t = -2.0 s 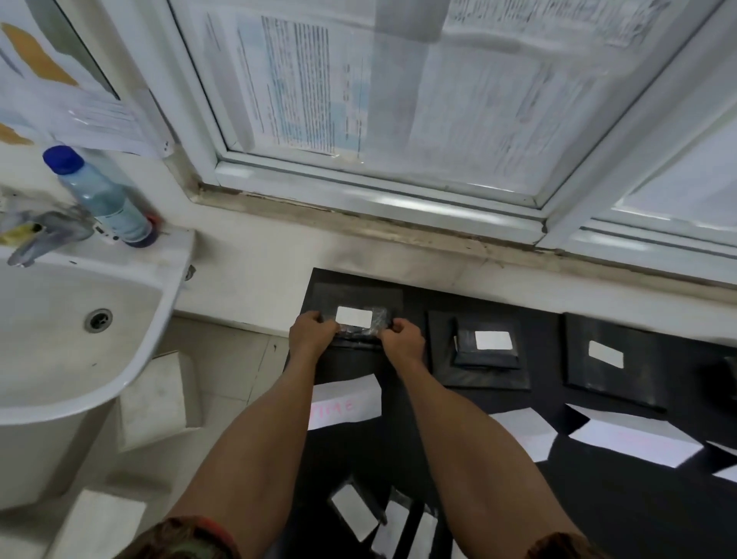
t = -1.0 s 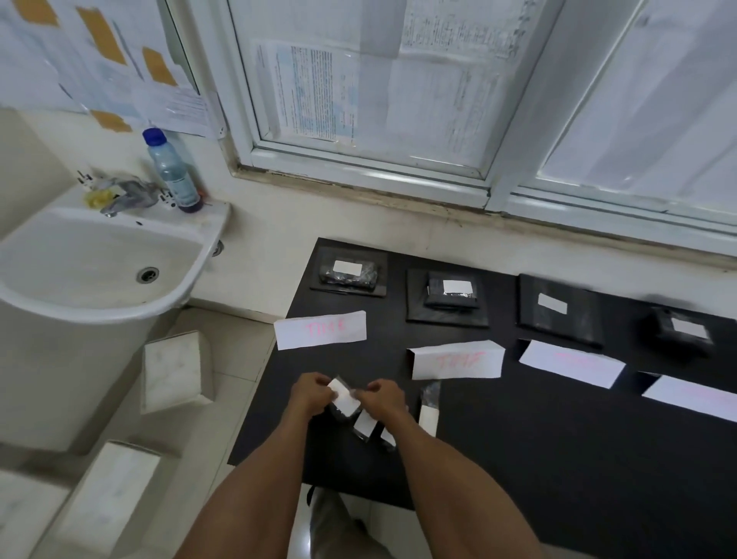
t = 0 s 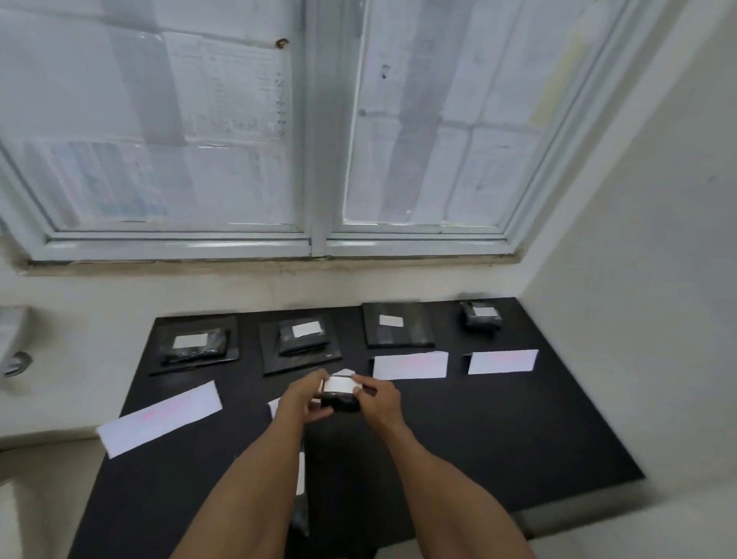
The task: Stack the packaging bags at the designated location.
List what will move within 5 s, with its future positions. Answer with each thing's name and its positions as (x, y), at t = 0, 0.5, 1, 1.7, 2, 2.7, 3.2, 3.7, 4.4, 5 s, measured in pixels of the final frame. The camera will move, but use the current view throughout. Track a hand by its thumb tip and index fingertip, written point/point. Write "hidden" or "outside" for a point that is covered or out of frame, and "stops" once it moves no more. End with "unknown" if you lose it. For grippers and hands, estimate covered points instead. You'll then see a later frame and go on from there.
small boxy black packet with white label: (340, 391) (442, 326) (483, 307) (487, 302) stops
small flat black packet with white label: (238, 489) (238, 489) (238, 489) (238, 489) (238, 489) (238, 489) (239, 485) (248, 484) (265, 399) (302, 335)
left hand: (332, 381)/(329, 390) (441, 314)/(435, 320) (483, 296)/(486, 302) (484, 287)/(487, 294) (461, 279)/(465, 287) (244, 423)/(241, 433) (225, 509)/(218, 512) (233, 502)/(221, 494) (238, 415)/(244, 395) (286, 337)/(288, 326)
right hand: (356, 392)/(351, 382) (465, 322)/(458, 316) (505, 299)/(500, 293) (502, 288)/(502, 284) (483, 281)/(483, 280) (298, 396)/(300, 392) (255, 484)/(255, 469) (250, 486)/(248, 473) (278, 401)/(277, 377) (318, 334)/(315, 326)

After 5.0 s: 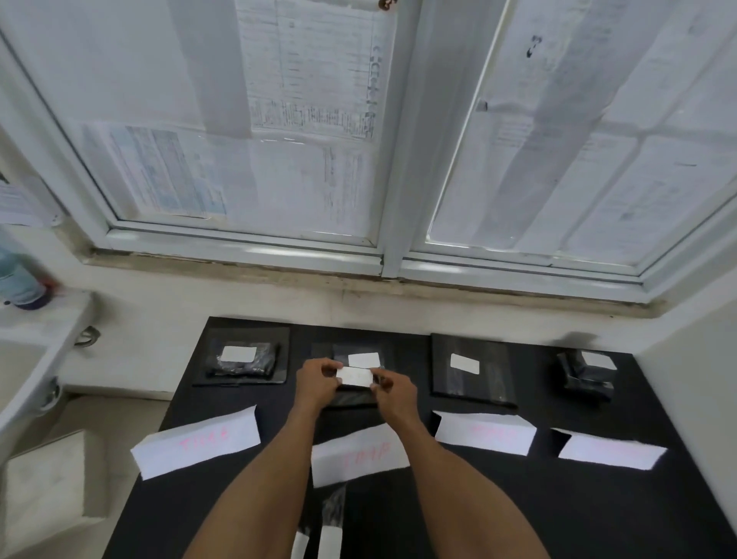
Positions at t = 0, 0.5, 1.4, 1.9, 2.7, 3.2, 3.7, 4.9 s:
small flat black packet with white label: (356, 377) (362, 358) stops
small narrow black packet with white label: (299, 545) (299, 545) (299, 545) (299, 542) (335, 446) (393, 409) (443, 386) (246, 353)
left hand: (337, 384)/(341, 369) (345, 362)/(349, 349) (273, 528)/(274, 504) outside (307, 486)/(301, 459) (375, 445)/(373, 433) (437, 399)/(441, 390) (222, 349)/(228, 353)
right hand: (376, 388)/(373, 374) (381, 358)/(378, 350) (329, 518)/(329, 492) outside (338, 522)/(341, 492) (417, 457)/(421, 427) (476, 393)/(473, 384) (260, 356)/(253, 349)

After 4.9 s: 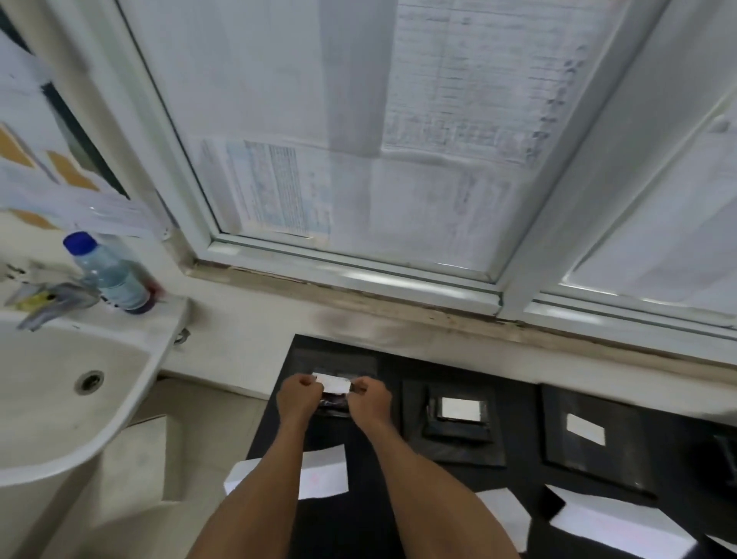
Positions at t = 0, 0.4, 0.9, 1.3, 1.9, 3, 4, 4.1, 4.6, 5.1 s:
long black packet with white label: outside outside outside outside outside outside (598, 441) (590, 436) (563, 427) (557, 434)
left hand: (316, 386)/(321, 390) (312, 395)/(312, 379) (362, 457)/(356, 421) outside outside outside (666, 482)/(650, 445) (654, 467)/(637, 434) (609, 437)/(605, 416) (594, 439)/(588, 413)
right hand: (355, 399)/(347, 388) (342, 403)/(344, 381) (395, 462)/(398, 436) outside outside outside (699, 492)/(681, 458) (687, 479)/(670, 449) (644, 446)/(635, 414) (637, 453)/(626, 417)

